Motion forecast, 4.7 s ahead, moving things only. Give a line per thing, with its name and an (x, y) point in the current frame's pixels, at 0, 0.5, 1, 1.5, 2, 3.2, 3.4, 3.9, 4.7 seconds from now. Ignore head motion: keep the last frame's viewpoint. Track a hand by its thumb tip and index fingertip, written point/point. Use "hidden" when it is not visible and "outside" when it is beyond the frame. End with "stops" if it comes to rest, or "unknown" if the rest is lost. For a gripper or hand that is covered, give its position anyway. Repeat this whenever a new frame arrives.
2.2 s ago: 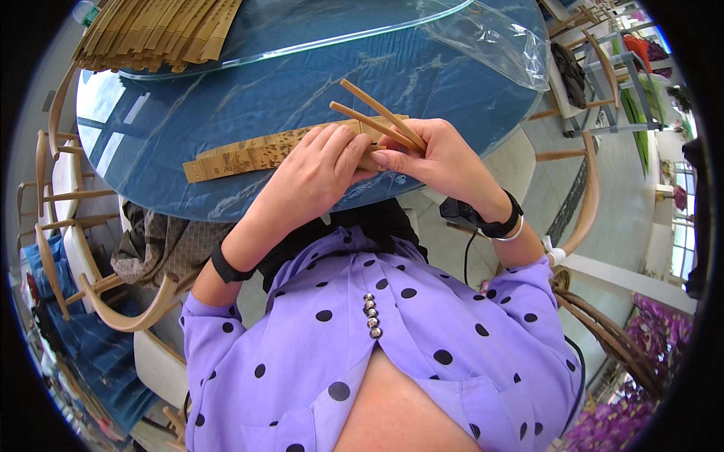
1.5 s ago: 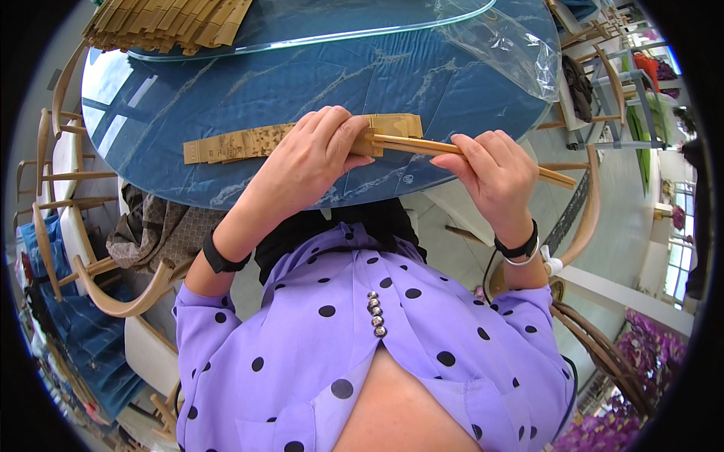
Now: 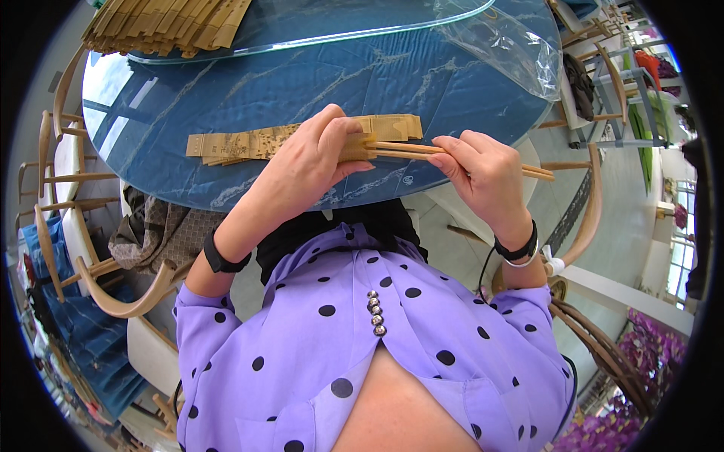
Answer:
pair of wooden chopsticks: (447, 155) (441, 158) (413, 165) (398, 175) (376, 174) (377, 183) (376, 183) (378, 185) (391, 192)
printed brown paper chopstick sleeve: (283, 139) (280, 140) (272, 122) (266, 121) (217, 129) (231, 120) (245, 120) (252, 122) (261, 130)
left hand: (365, 169)/(355, 127) (373, 167)/(363, 116) (322, 145)/(341, 163) (316, 141)/(340, 168) (252, 137)/(285, 139) (258, 128)/(289, 110) (280, 134)/(303, 115) (293, 136)/(318, 121) (276, 136)/(298, 123)
right hand: (425, 160)/(443, 146) (418, 167)/(434, 148) (392, 171)/(410, 150) (377, 180)/(392, 155) (406, 199)/(411, 169) (410, 217)/(417, 194) (408, 217)/(415, 195) stops

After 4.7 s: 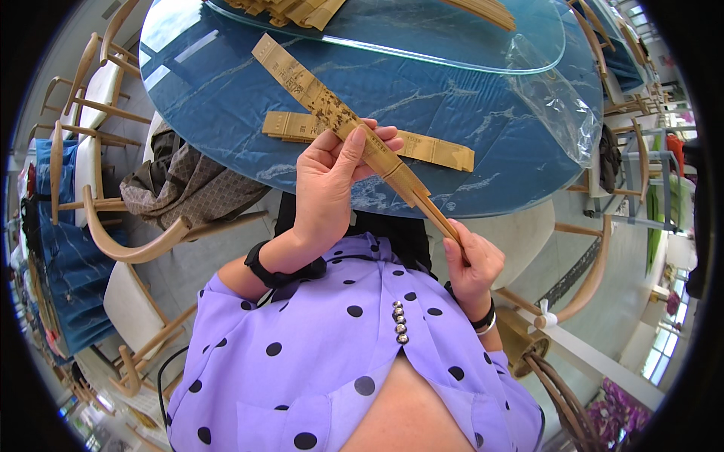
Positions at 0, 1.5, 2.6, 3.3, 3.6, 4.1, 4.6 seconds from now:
pair of wooden chopsticks: (433, 212) (455, 236) (441, 226) hidden hidden hidden hidden
printed brown paper chopstick sleeve: (339, 119) (361, 140) (345, 133) (350, 134) (357, 135) (359, 141) (348, 136)
left hand: (355, 129)/(374, 124) (353, 131)/(375, 127) (320, 104)/(346, 103) (322, 109)/(348, 105) (327, 111)/(353, 107) (313, 104)/(350, 101) (299, 94)/(337, 92)
right hand: (441, 236)/(451, 218) (434, 235)/(453, 211) (433, 233)/(445, 231) (440, 230)/(450, 227) (441, 230)/(450, 228) (440, 229)/(448, 226) (432, 233)/(443, 230)

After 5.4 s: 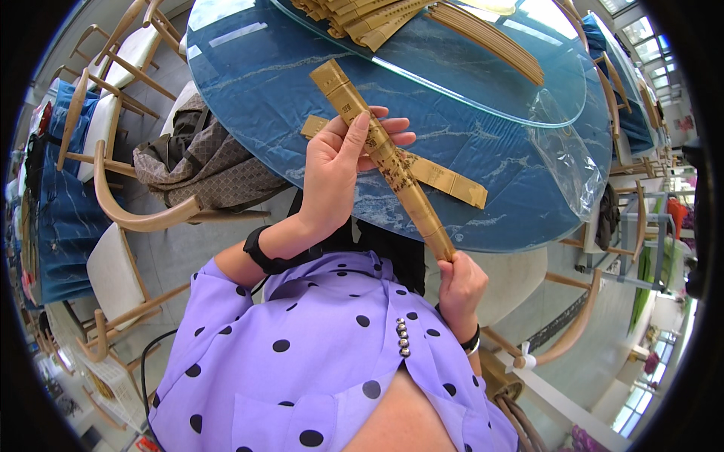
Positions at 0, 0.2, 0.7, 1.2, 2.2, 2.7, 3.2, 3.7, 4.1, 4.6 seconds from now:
printed brown paper chopstick sleeve: (387, 158) (391, 157) (388, 142) (388, 146) (393, 146) (396, 148) (402, 144) (396, 137) outside outside
left hand: (354, 109)/(388, 117) (367, 112)/(394, 121) (384, 103)/(400, 108) (386, 106)/(401, 114) (394, 115)/(408, 128) (398, 117)/(412, 131) (408, 116)/(418, 130) (406, 131)/(416, 133) outside outside
right hand: (436, 256)/(448, 262) (431, 256)/(445, 262) (413, 259)/(435, 246) (414, 260)/(421, 246) (403, 255)/(411, 238) (406, 253)/(414, 242) (408, 253)/(419, 241) (414, 250)/(417, 233) (421, 229)/(436, 216) (479, 190)/(490, 186)

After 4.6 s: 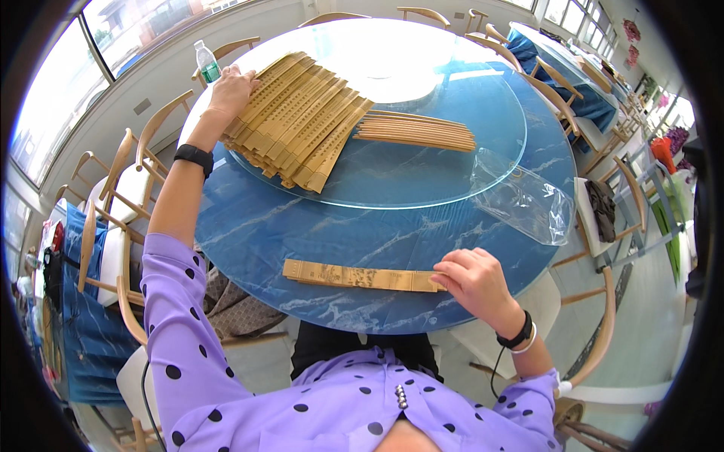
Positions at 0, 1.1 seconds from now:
left hand: (257, 81)/(251, 70) (339, 283)/(340, 264)
right hand: (434, 276)/(442, 269) (421, 165)/(429, 157)

